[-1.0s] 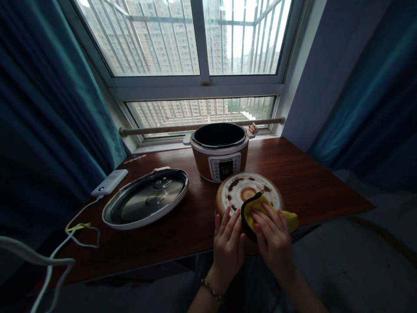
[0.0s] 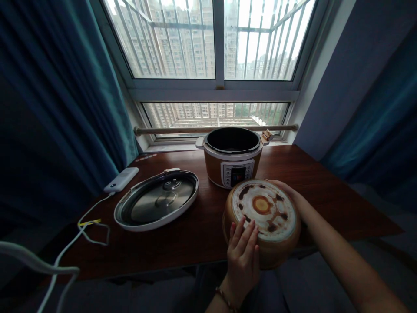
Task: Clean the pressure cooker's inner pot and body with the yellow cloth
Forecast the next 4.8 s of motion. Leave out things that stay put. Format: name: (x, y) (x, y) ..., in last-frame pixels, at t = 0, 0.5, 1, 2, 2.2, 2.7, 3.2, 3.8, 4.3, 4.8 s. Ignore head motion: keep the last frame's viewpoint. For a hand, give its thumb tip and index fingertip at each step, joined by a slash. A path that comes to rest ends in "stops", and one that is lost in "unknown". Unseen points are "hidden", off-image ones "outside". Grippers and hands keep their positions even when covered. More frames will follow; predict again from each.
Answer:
yellow cloth with dark backing: (274, 183) (260, 175) (272, 200) (295, 260) (295, 266) (285, 266) (298, 244) (295, 245) (307, 248) (315, 243)
bronze inner pot with black interior: (261, 217) (261, 218) (260, 223) (261, 217) (262, 218) (258, 216) (257, 217) (256, 218) (258, 231) (265, 234)
right hand: (268, 184)/(261, 186) (260, 173)/(257, 173) (258, 213)/(251, 217) (268, 293)/(259, 281) (269, 293)/(261, 283) (295, 259)/(288, 259) (307, 244)/(301, 237) (279, 264)/(286, 246) (290, 267)/(296, 259) (299, 259)/(302, 259)

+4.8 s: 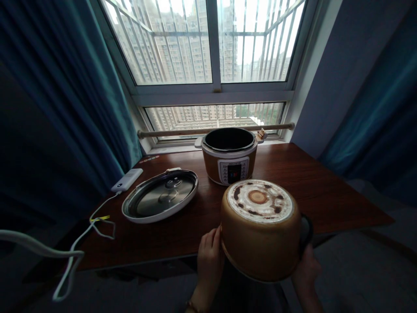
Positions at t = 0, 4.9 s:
yellow cloth with dark backing: (306, 233) (270, 127)
bronze inner pot with black interior: (261, 227) (307, 166)
left hand: (218, 244)/(221, 230) (195, 151)/(196, 157)
right hand: (291, 248)/(295, 249) (280, 112)/(273, 116)

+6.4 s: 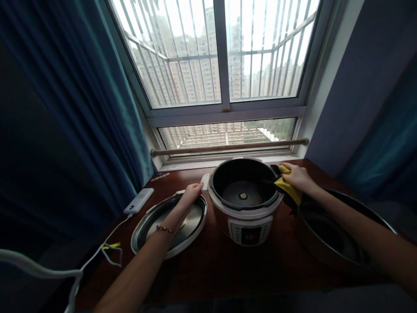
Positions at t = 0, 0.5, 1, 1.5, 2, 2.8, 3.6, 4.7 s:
yellow cloth with dark backing: (287, 187) (293, 196) (320, 173) (275, 216) (264, 235) (276, 197) (253, 178) hidden
pressure cooker body: (245, 200) (248, 212) stops
left hand: (206, 182)/(202, 192) (203, 195)/(200, 206) (219, 222)/(219, 203) (233, 235)/(238, 217) (232, 234)/(238, 218) stops
right hand: (283, 174)/(282, 164) (287, 181)/(285, 170) (357, 168)/(340, 157) (252, 207)/(255, 209) (253, 216)/(260, 226) (261, 187)/(267, 189) (239, 172)/(241, 167) unknown

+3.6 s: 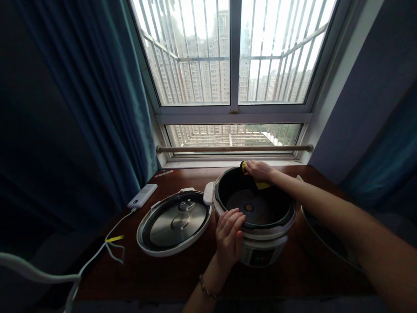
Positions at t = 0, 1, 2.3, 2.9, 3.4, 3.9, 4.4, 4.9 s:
yellow cloth with dark backing: (259, 180) hidden hidden (270, 202) (253, 223) (267, 213) (274, 245) (256, 237)
left hand: (239, 233)/(246, 218) (240, 233)/(247, 219) (239, 236)/(244, 217) (239, 236)/(244, 217) (239, 233)/(246, 216) (224, 234)/(234, 215) (267, 238)/(268, 218) (257, 235)/(257, 222)

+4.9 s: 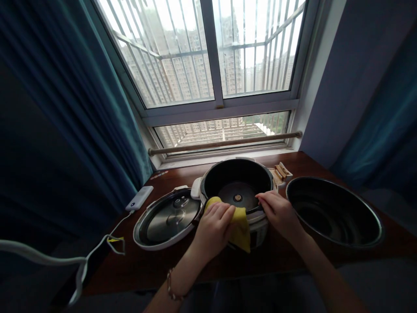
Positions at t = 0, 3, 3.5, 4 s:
yellow cloth with dark backing: (235, 223) (233, 180) (233, 184) hidden
left hand: (235, 222)/(237, 210) (235, 183)/(233, 181) (234, 188)/(235, 186) unknown

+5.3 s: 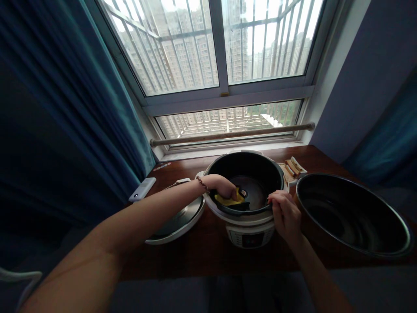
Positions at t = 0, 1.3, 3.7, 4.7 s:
yellow cloth with dark backing: (232, 199) (234, 226) (244, 164) (267, 205)
left hand: (227, 199)/(234, 208) (226, 202)/(230, 197) (219, 214)/(222, 199) (219, 214)/(223, 200)
right hand: (274, 203)/(269, 203) (224, 217)/(220, 201) (249, 167)/(249, 171) (276, 200)/(271, 196)

